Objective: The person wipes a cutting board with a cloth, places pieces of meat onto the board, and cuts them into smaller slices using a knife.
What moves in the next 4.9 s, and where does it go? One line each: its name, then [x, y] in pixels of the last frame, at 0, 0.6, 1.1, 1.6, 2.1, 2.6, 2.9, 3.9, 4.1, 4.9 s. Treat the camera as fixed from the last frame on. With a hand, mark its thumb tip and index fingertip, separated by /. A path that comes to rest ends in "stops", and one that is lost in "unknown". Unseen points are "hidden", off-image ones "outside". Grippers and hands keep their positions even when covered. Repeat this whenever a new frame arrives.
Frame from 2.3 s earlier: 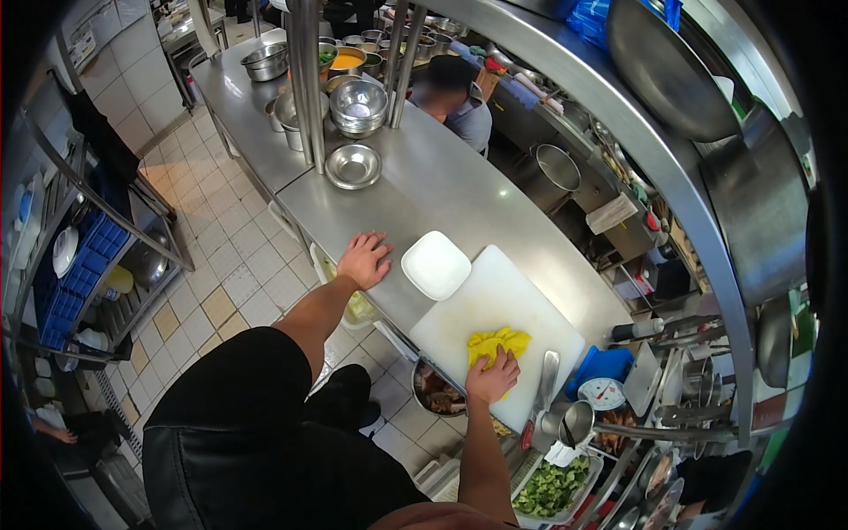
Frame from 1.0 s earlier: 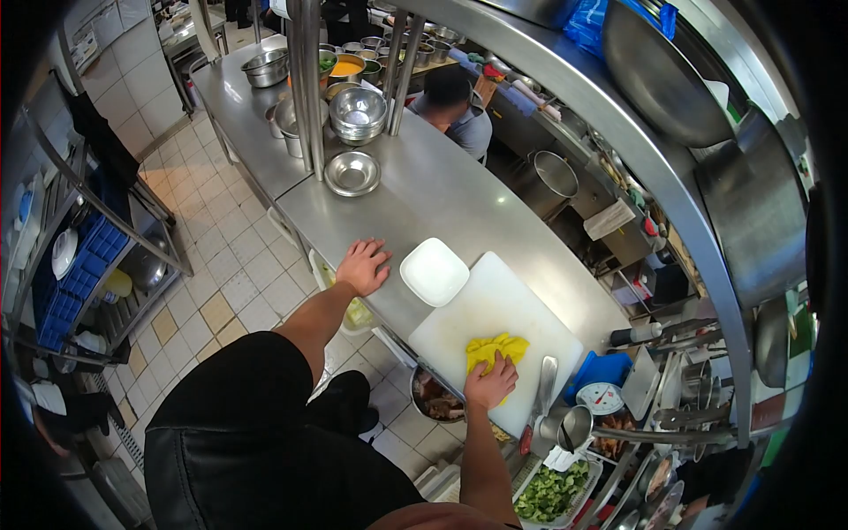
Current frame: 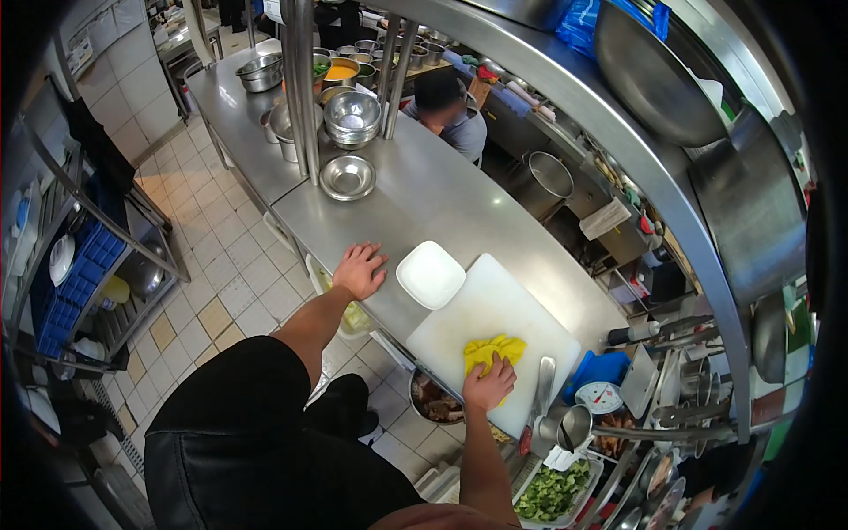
left hand: [383, 273]/[385, 258] [383, 274]/[385, 259] [383, 274]/[385, 259] [384, 273]/[386, 259] [307, 357]/[310, 339] [260, 401]/[258, 394] [276, 376]/[275, 373] [200, 268]/[204, 270] [205, 191]/[208, 195] [246, 72]/[246, 75]
right hand: [483, 365]/[497, 355] [483, 366]/[497, 355] [482, 365]/[496, 356] [483, 365]/[497, 355] [482, 365]/[497, 356] [481, 366]/[497, 355] [481, 366]/[497, 355] [422, 308]/[448, 310] [394, 245]/[419, 243] [337, 242]/[355, 255]

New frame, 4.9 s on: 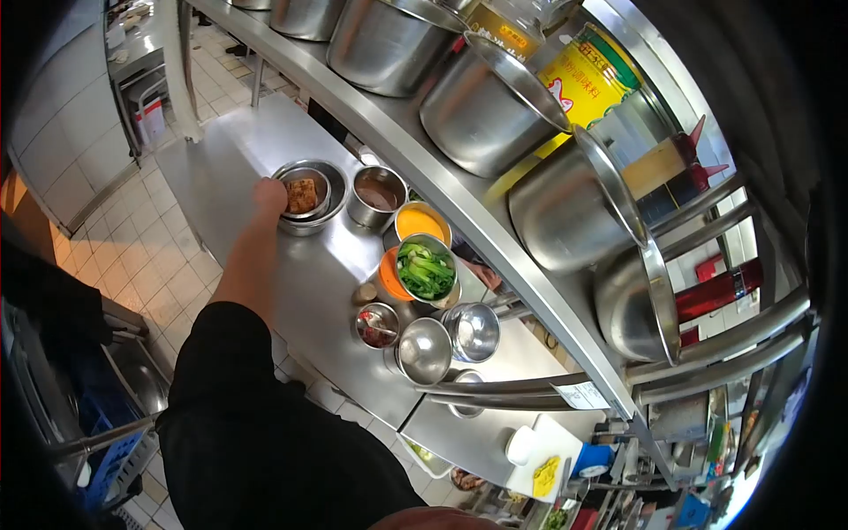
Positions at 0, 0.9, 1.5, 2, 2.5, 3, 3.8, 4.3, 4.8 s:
yellow cloth: [545, 476] [545, 476] [545, 476] [550, 475] [567, 469] [558, 469] stops
small shallow steel bowl: [302, 192] [306, 191] [290, 188] [322, 397] [545, 462] [571, 455] [469, 393] stops
browned slab of meat: [302, 195] [306, 189] [293, 195] [334, 409] [551, 469] stops
cleaver with red handle: [566, 473] [566, 473] [566, 473] [566, 473] [566, 473] [566, 473] [560, 482] [556, 486] [554, 490]
left hand: [277, 190]/[274, 190] [287, 176]/[281, 177] [266, 174]/[265, 171] [320, 385]/[322, 367] [551, 458]/[546, 457] [566, 459]/[568, 457] [484, 416]/[483, 413] [458, 499]/[454, 499] [536, 508]/[534, 508]
right hand: [498, 470]/[504, 469] [430, 491]/[428, 491] [444, 509]/[442, 511] [539, 480]/[555, 483] [563, 480]/[569, 478] [541, 471]/[551, 463] [533, 497]/[544, 494] [547, 503]/[560, 501] [552, 501]/[553, 500]

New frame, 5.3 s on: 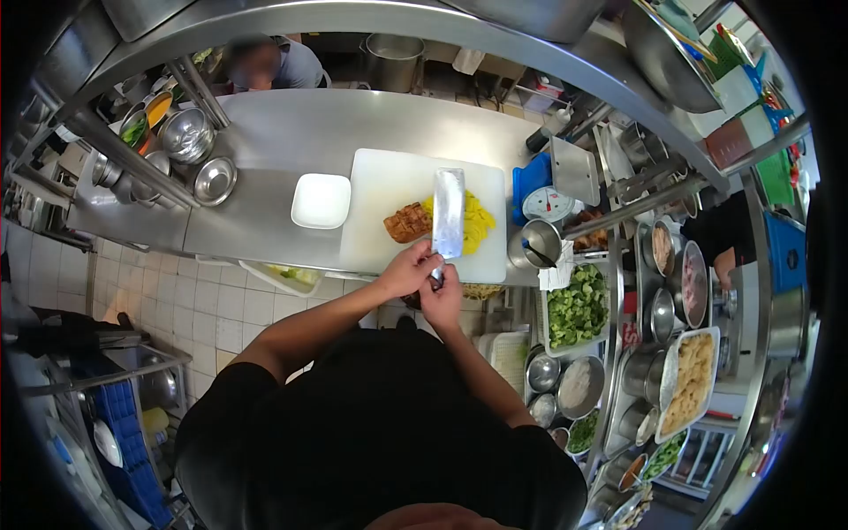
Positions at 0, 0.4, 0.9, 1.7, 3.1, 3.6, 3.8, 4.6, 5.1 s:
yellow cloth: [474, 221] [474, 221] [451, 213] [472, 216] [471, 216] [472, 218] [471, 217] [483, 221] [473, 218]
cleaver with red handle: [448, 223] [368, 218] [383, 213] stops
left hand: [438, 259]/[442, 251] [358, 248]/[356, 245] [368, 246]/[366, 240] [369, 242]/[366, 239] [366, 246]/[365, 239] [367, 246]/[366, 241] [368, 244]/[367, 240] [369, 239]/[365, 239] [365, 246]/[374, 214]
right hand: [420, 275]/[430, 271] [442, 274]/[448, 244] [452, 234]/[451, 214] [467, 233]/[479, 220] [466, 237]/[479, 222] [466, 238]/[479, 221] [468, 235]/[482, 218] [434, 240]/[438, 206] [467, 230]/[476, 219]

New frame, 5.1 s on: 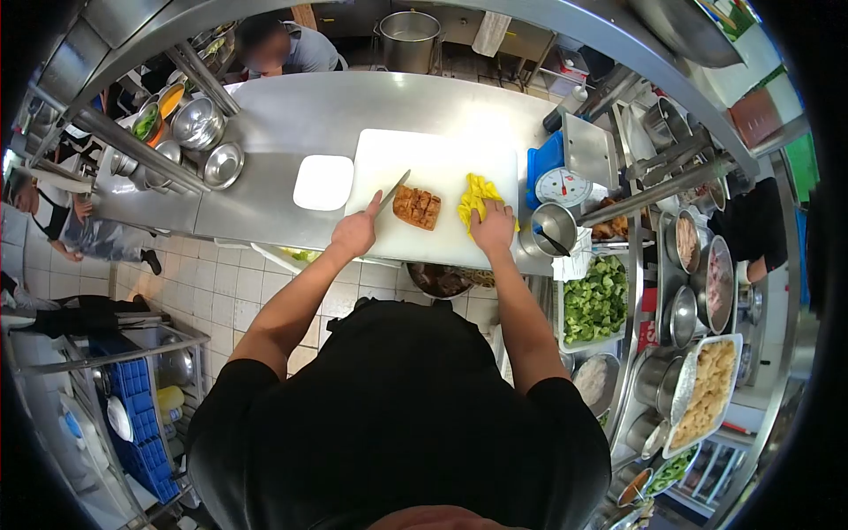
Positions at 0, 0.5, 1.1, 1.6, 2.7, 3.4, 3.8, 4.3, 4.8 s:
cleaver with red handle: [391, 195] [379, 217] [384, 203] [385, 204] [383, 209] [388, 201] [395, 194] [435, 201] [432, 207]
left hand: [365, 227]/[375, 195] [360, 254]/[367, 211] [364, 246]/[370, 205] [364, 249]/[371, 205] [366, 249]/[374, 209] [365, 248]/[376, 206] [375, 241]/[381, 199] [407, 246]/[421, 204] [403, 249]/[419, 210]
right hand: [474, 213]/[485, 202] [475, 217]/[480, 198] [475, 217]/[478, 200] [476, 218]/[478, 200] [393, 216]/[378, 209] [475, 227]/[480, 213] [436, 219]/[445, 197] stops

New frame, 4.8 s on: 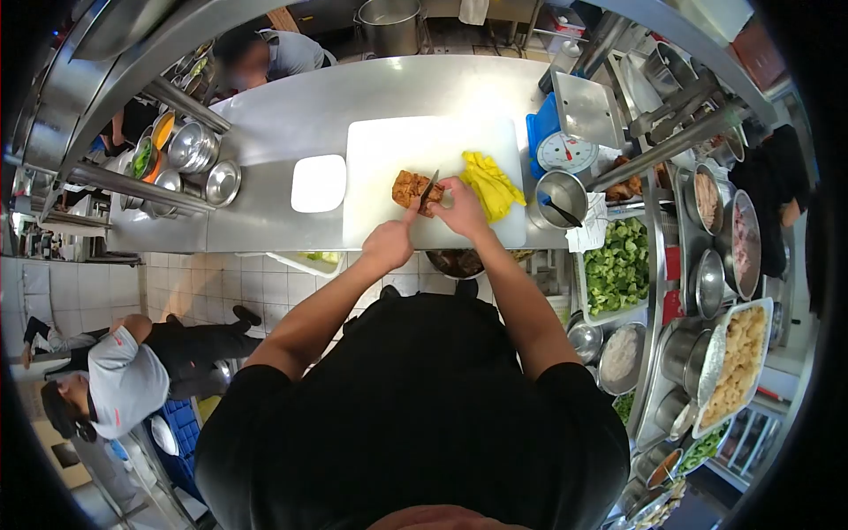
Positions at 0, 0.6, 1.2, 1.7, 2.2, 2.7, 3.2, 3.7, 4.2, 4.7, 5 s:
browned slab of meat: [416, 192] [413, 197] [411, 200] [411, 199] [412, 200] [406, 197] [406, 197] [401, 204] stops
cleaver with red handle: [427, 193] [426, 193] [425, 193] [411, 219] [387, 253] [414, 182] [415, 187] [413, 187] [413, 187] [410, 198] [410, 197]
left hand: [402, 240]/[413, 199] [399, 246]/[413, 205] [401, 247]/[414, 204] [382, 275]/[399, 233] [361, 297]/[373, 258] [388, 232]/[402, 190] [389, 240]/[401, 197] stops
right hand: [432, 207]/[442, 186] [429, 213]/[440, 192] [425, 217]/[437, 196] [426, 213]/[439, 193] [426, 215]/[438, 195] [412, 208]/[423, 187] [415, 208]/[425, 186] [414, 199]/[423, 184] [438, 161]/[441, 155] [399, 155]/[411, 148] [401, 156]/[412, 147]

